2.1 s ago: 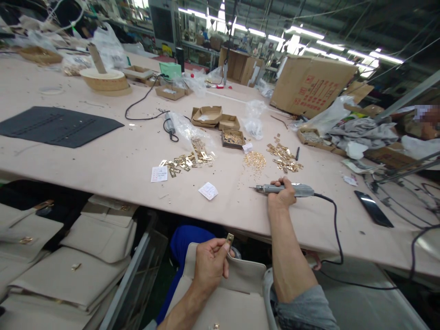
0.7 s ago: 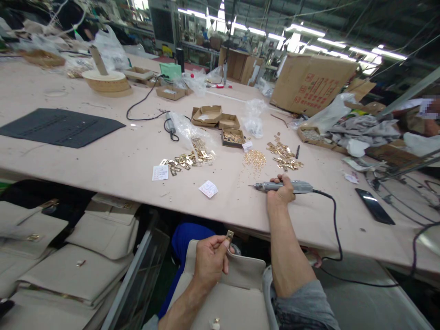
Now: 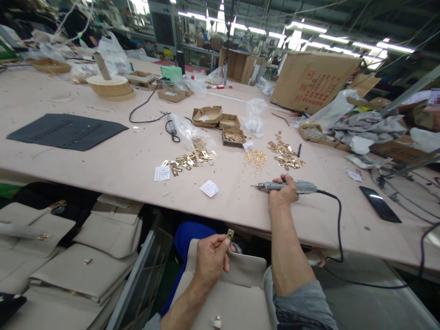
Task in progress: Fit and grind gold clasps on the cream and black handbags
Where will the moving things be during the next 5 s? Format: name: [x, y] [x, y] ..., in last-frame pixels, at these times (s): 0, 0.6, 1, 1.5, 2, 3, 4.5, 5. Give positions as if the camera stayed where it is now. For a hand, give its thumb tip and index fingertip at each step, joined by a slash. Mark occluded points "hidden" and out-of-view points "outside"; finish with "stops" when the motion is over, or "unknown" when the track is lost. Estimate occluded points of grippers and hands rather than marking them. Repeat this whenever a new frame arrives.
grey corded electric rotary tool: [291, 187] [291, 190] [305, 219] [283, 229] [271, 225] [283, 236] hidden [299, 182]
cream handbag: [228, 300] [227, 305] [226, 318] [225, 321] [224, 319] [225, 328] [227, 318] [231, 314]
gold clasp: [230, 235] [230, 235] [230, 236] [230, 237] [230, 237] [234, 244] [228, 236] [230, 233]
left hand: [233, 236]/[233, 243] [232, 236]/[232, 245] [233, 238]/[235, 246] [232, 241]/[235, 246] [233, 241]/[235, 247] [235, 246]/[237, 256] [231, 243]/[231, 238] [233, 240]/[233, 237]
right hand: [287, 175]/[290, 179] [290, 177]/[292, 181] [291, 203]/[296, 204] [260, 216]/[267, 212] [242, 215]/[251, 211] [248, 235]/[254, 223] unknown

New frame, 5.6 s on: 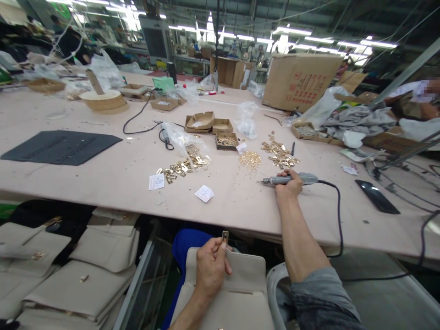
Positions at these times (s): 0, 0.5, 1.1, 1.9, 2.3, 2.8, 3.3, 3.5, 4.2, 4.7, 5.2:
grey corded electric rotary tool: [292, 180] [290, 179] [288, 178] [290, 178] [292, 180] [294, 217] [265, 239] [262, 240] [250, 235] [244, 228] [289, 224]
cream handbag: [228, 304] [228, 300] [229, 299] [228, 301] [228, 302] outside outside outside outside outside outside
gold clasp: [225, 237] [225, 236] [225, 236] [225, 236] [226, 234] [226, 238] [225, 239] [225, 238] [224, 239] [227, 252] [227, 243]
right hand: [290, 168]/[292, 173] [286, 170]/[290, 173] [285, 167]/[288, 171] [286, 169]/[290, 172] [290, 168]/[293, 173] [282, 204]/[286, 202] [240, 229]/[247, 225] [238, 230]/[244, 226] [223, 231]/[230, 224] [218, 233]/[224, 224] [271, 225]/[273, 214]

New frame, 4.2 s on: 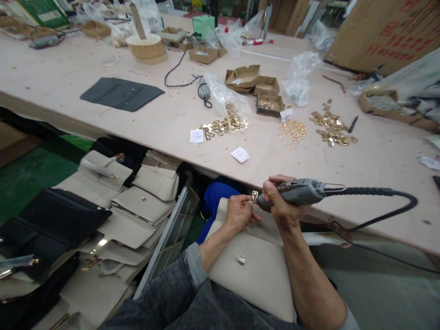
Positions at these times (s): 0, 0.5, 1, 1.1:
grey corded electric rotary tool: [294, 192] [287, 187] [356, 186] [373, 187]
gold clasp: [254, 196] [256, 206] [258, 199] [257, 199]
right hand: [265, 184]/[272, 180] [258, 186]/[264, 179] [329, 185]/[334, 175] [358, 176]/[361, 171]

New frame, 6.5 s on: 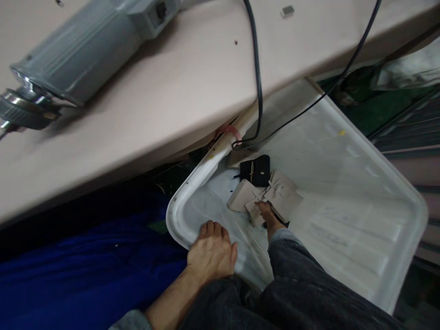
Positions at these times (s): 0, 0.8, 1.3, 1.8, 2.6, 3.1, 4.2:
left hand: [234, 244]/[223, 234] [239, 251]/[225, 244] [228, 260]/[223, 230] unknown

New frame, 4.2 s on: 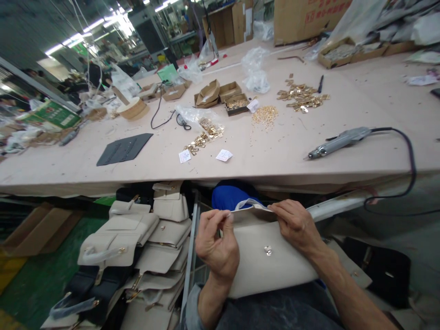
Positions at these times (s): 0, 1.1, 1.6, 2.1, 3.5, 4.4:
cream handbag: [267, 255] [264, 215] [262, 215] [260, 216] [259, 239] [260, 240]
gold clasp plate: hidden hidden [304, 103] [298, 112] [259, 211] [261, 213]
right hand: [279, 213]/[268, 210] [280, 205]/[272, 200] [302, 105]/[307, 107] [299, 112]/[302, 116] [260, 205]/[255, 207] [257, 205]/[257, 207]

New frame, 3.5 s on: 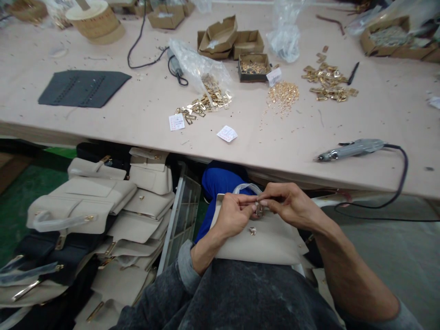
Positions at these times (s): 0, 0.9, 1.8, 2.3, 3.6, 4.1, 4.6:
cream handbag: [256, 237] [257, 237] [257, 239] [257, 241] [261, 245] [262, 245] [257, 241]
gold clasp plate: [260, 208] [261, 211] [261, 211] [261, 212] [260, 201] [261, 198] [259, 196]
left hand: [264, 206]/[266, 198] [265, 207]/[265, 199] [262, 203]/[260, 200] [261, 204]/[261, 200] [259, 200]/[260, 210] [258, 201]/[259, 202] [261, 199]/[263, 197]
right hand: [263, 202]/[256, 203] [260, 201]/[258, 203] [271, 212]/[261, 207] [265, 221]/[260, 209] [263, 200]/[259, 205] [264, 192]/[263, 199] [263, 190]/[260, 197]

